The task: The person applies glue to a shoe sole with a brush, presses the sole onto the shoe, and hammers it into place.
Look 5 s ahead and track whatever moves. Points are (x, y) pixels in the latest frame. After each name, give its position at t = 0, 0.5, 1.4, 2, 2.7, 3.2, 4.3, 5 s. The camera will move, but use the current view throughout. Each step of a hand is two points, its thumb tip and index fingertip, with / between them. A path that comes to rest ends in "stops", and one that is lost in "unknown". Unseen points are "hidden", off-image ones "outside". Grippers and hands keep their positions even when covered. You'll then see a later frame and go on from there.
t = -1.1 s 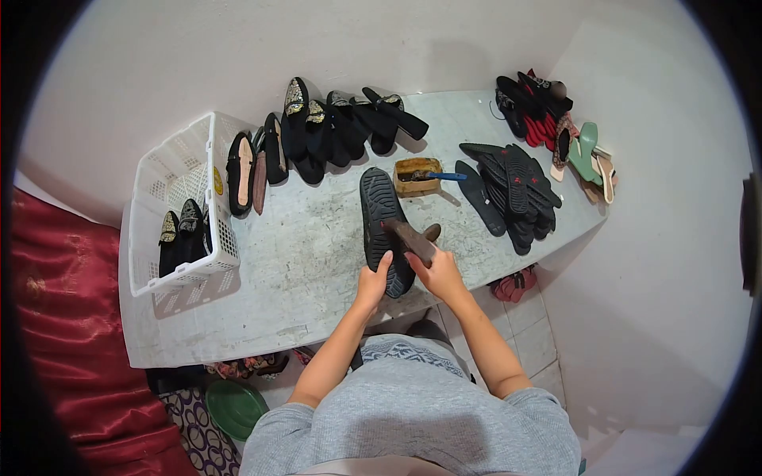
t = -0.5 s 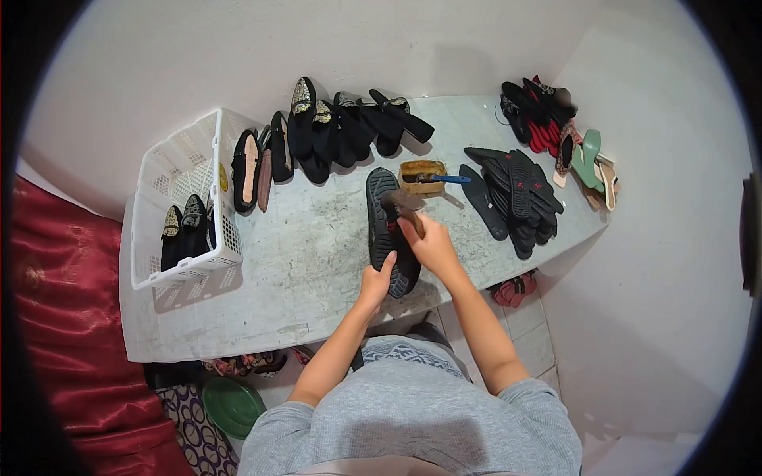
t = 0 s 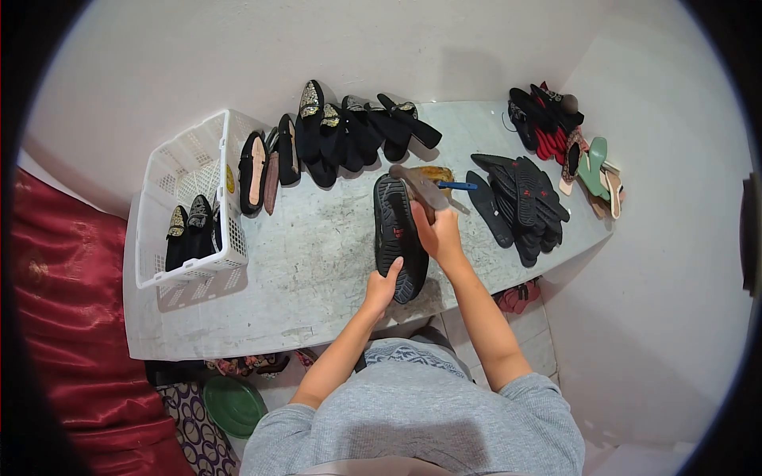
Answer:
hammer with wooden handle: (424, 200) (432, 238) (425, 261) (425, 297) (433, 282) (413, 225) (470, 245) (467, 249)
left hand: (398, 258)/(401, 272) (399, 258)/(402, 267) (398, 258)/(402, 267) (398, 257)/(401, 266) (398, 257)/(400, 269) (400, 259)/(400, 269) (396, 256)/(396, 255) (394, 262)/(372, 253)
right hand: (413, 201)/(417, 196) (421, 248)/(426, 249) (420, 278)/(424, 269) (428, 307)/(431, 297) (429, 289)/(435, 281) (405, 233)/(410, 232) (476, 247)/(487, 242) (394, 178)/(391, 168)

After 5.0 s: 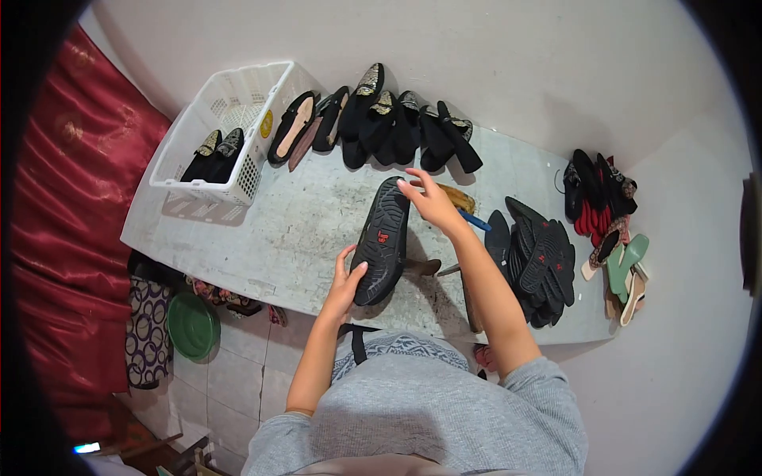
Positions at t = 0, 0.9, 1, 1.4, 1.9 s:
black shoe with red logo on ribbed sole: (382, 240) (381, 233) (381, 230) (356, 215) (278, 207)
left hand: (365, 263)/(354, 246) (367, 286)/(347, 260) (365, 285)/(350, 262) (338, 272)/(336, 259) (264, 259)/(261, 245)
right hand: (402, 183)/(407, 173) (391, 160)/(389, 165) (392, 154)/(388, 158) (368, 158)/(367, 139) (283, 181)/(289, 150)

